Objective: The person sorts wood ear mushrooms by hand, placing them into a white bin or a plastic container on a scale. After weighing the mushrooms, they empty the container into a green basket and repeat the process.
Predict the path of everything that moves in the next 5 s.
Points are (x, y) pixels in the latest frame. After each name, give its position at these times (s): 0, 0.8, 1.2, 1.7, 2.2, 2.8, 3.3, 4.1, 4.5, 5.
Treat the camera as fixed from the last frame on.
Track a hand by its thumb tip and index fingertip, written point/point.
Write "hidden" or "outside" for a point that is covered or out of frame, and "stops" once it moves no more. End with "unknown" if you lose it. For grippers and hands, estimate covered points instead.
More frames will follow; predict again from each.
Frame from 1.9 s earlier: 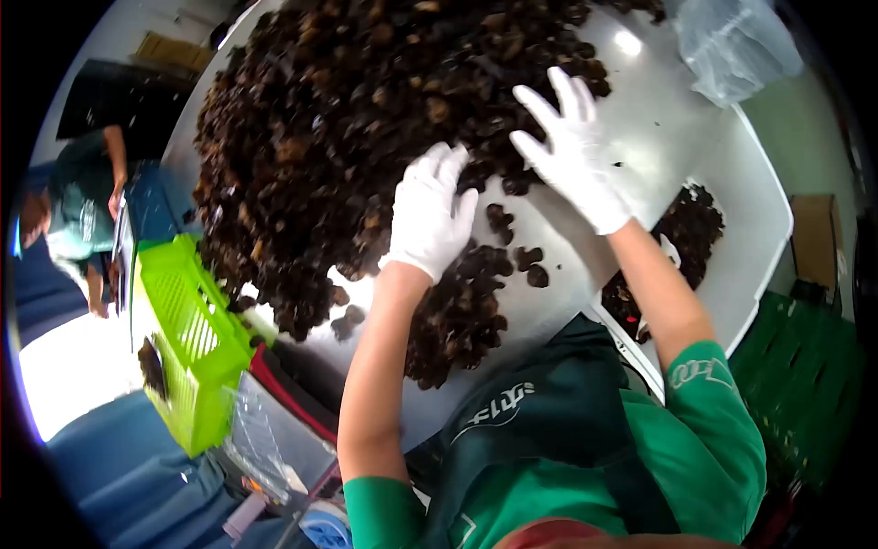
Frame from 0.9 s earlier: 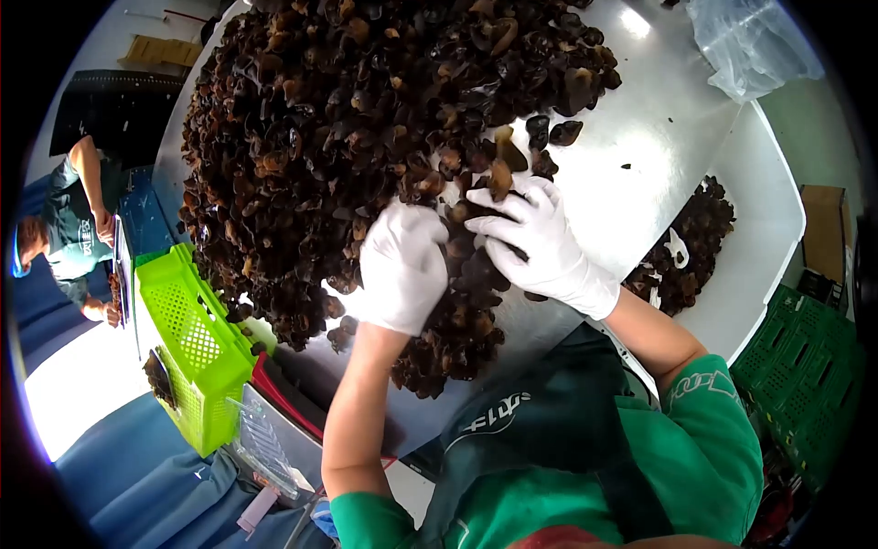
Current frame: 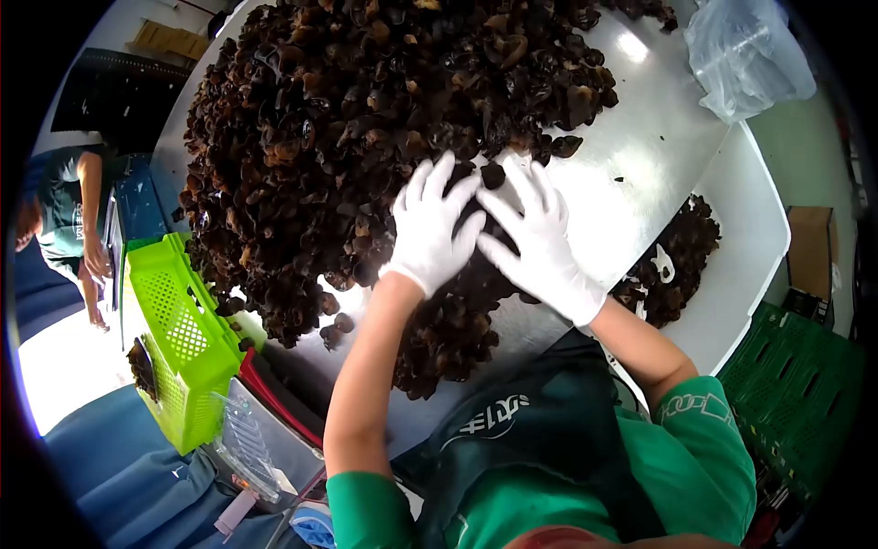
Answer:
handful of wood ear mushrooms: (450, 327) (450, 327) (437, 310) (437, 341) (436, 321) (421, 324) (424, 317) (427, 323) (430, 335) (432, 348)
left hand: (474, 218)/(476, 179) (453, 413)/(379, 401) (451, 358)/(379, 325) (446, 388)/(364, 380) (484, 384)/(413, 355) (453, 371)/(391, 351) (442, 348)/(382, 320) (453, 356)/(397, 327) stops
right hand: (484, 238)/(487, 195) (496, 352)/(489, 293) (427, 361)/(406, 307) (447, 345)/(434, 298) (442, 370)/(425, 322) (421, 360)/(411, 316) (419, 357)/(418, 302) (425, 311)/(423, 283) (424, 303)/(417, 287) (456, 279)/(447, 252)

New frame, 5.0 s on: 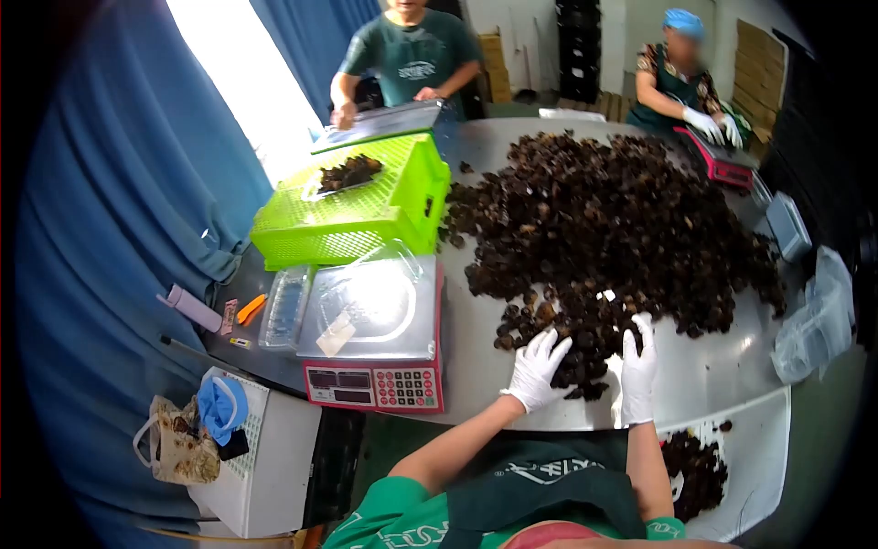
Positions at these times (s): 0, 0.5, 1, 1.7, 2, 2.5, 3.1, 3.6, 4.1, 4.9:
handful of wood ear mushrooms: (590, 360) (590, 360) (590, 360) (590, 360) (590, 360) (590, 360) (590, 360) (590, 360) (590, 360) (569, 360)
right hand: (627, 334)/(631, 320) (603, 343)/(611, 324) (622, 334)/(621, 330) (609, 359)/(612, 352) (610, 359)/(614, 356) (617, 353)/(616, 351) (646, 352)/(642, 351) (649, 352)/(627, 330) (603, 348)/(610, 335) (565, 360)/(577, 337)

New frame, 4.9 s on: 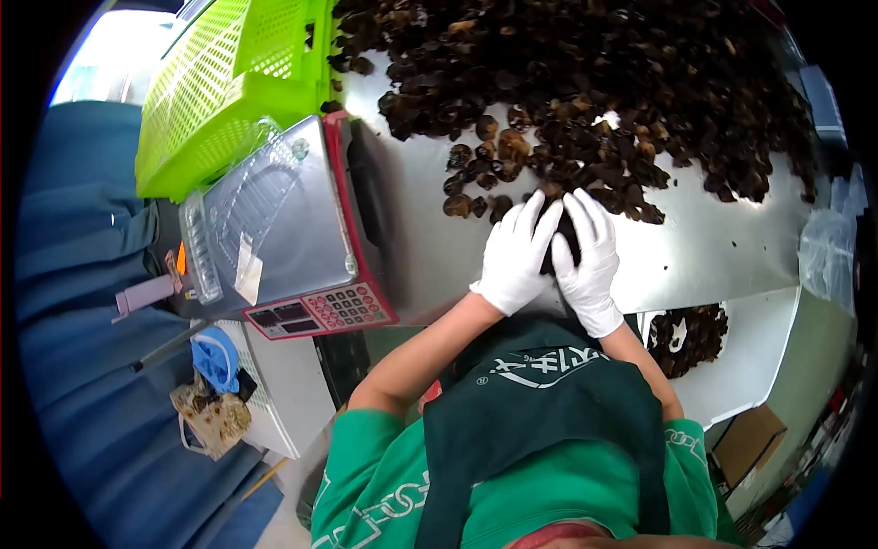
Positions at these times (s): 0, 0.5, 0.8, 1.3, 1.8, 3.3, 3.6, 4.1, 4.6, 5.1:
handful of wood ear mushrooms: (558, 240) (562, 244) (567, 220) (232, 183) (272, 215) (276, 195) stops
left hand: (551, 255)/(555, 202) (555, 254)/(554, 199) (565, 241)/(553, 177) (260, 179)/(201, 157) (291, 241)/(235, 196) (500, 289)/(504, 250) (532, 280)/(545, 247) (514, 278)/(512, 260) (254, 266)/(232, 259) (272, 268)/(216, 258)
right hand: (551, 235)/(569, 198) (552, 232)/(563, 199) (556, 200)/(557, 176) (192, 187)/(205, 161) (254, 204)/(245, 172) (651, 321)/(653, 291) (557, 329)/(560, 289) (558, 292)/(549, 280) (325, 200)/(303, 188) (302, 159)/(278, 146)

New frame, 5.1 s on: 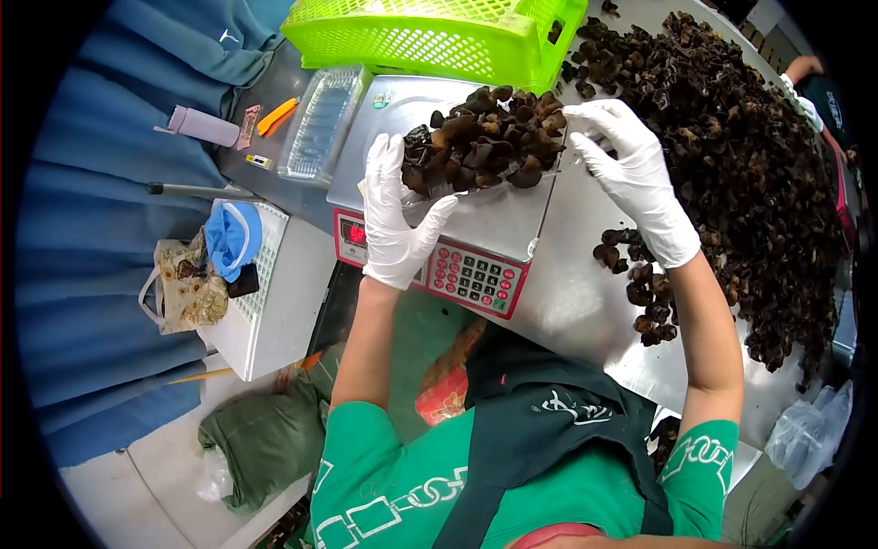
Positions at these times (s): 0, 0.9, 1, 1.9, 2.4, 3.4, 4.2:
clear plastic tray: (477, 144) (476, 150) (478, 148) (479, 148) (476, 148) outside outside
handful of wood ear mushrooms: (483, 139) (477, 140) (479, 140) (478, 141) (475, 140) outside outside
left hand: (450, 197)/(401, 142) (406, 181)/(396, 144) (412, 181)/(404, 144) (295, 200)/(279, 181) (390, 186)/(388, 175) outside (329, 117)/(333, 121)
right hand: (574, 139)/(566, 111) (528, 182)/(516, 169) (526, 180)/(517, 168) (632, 115)/(623, 102) (567, 149)/(568, 144) outside (657, 234)/(645, 222)

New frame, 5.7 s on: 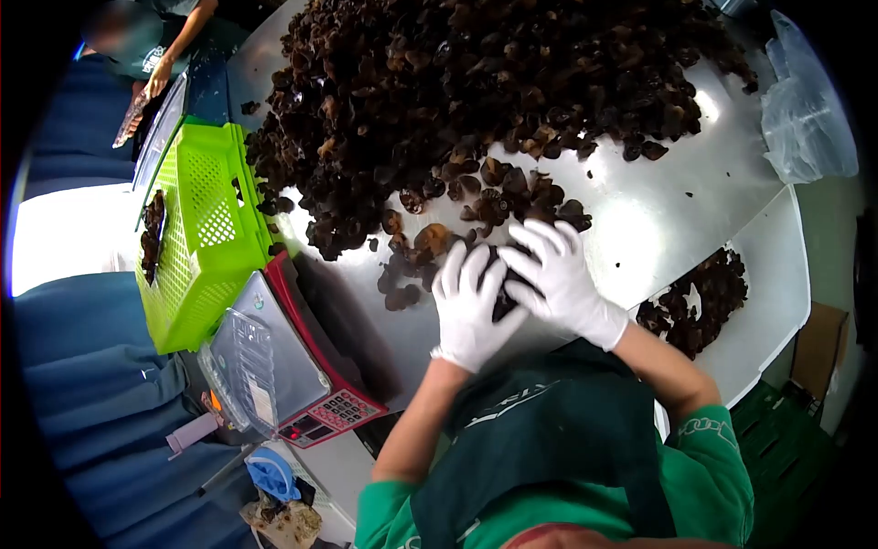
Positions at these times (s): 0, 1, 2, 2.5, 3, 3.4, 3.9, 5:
handful of wood ear mushrooms: (499, 268) (485, 296) (492, 309) (489, 309) (488, 303) (491, 305) (482, 316) (472, 274)
left hand: (519, 306)/(505, 261) (451, 257)/(429, 225) (493, 356)/(451, 306) (517, 361)/(452, 307) (515, 338)/(466, 287) (456, 304)/(457, 295) (417, 311)/(420, 309) (504, 312)/(454, 245)
right hand: (508, 287)/(505, 252) (490, 242)/(484, 219) (518, 275)/(515, 242) (503, 327)/(509, 259) (486, 318)/(495, 252) (501, 304)/(515, 249) (508, 291)/(521, 245) (467, 289)/(468, 227)

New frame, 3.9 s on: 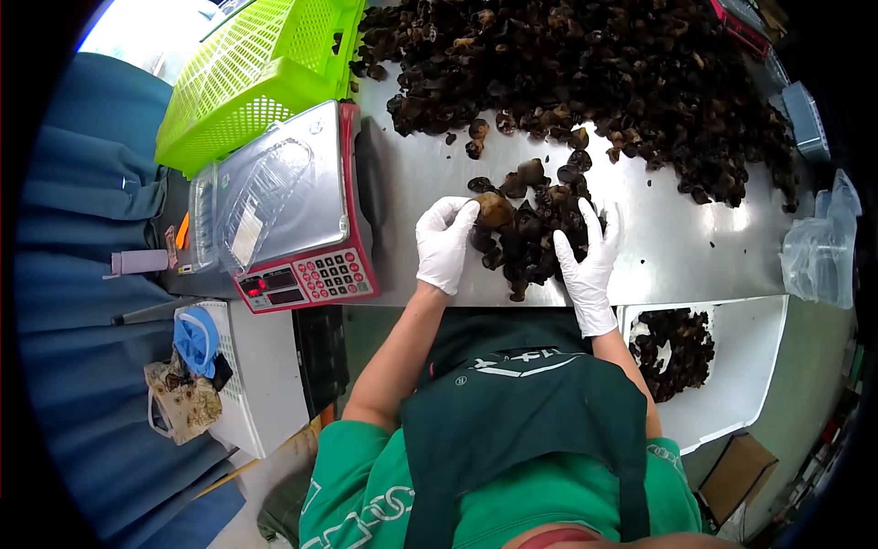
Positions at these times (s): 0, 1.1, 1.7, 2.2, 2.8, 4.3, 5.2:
handful of wood ear mushrooms: (532, 236) (537, 202) (539, 231) (482, 173) (266, 197) (279, 188) (279, 188)
left hand: (474, 206)/(476, 206) (538, 253)/(531, 171) (535, 245)/(529, 188) (475, 190)/(448, 129) (279, 216)/(240, 175) (199, 245)/(181, 224) (495, 198)/(497, 173)
right hand: (554, 234)/(583, 200) (520, 215)/(548, 164) (525, 218)/(538, 188) (459, 149)/(461, 119) (249, 188)/(243, 168) (572, 181)/(566, 162) (509, 197)/(503, 174)

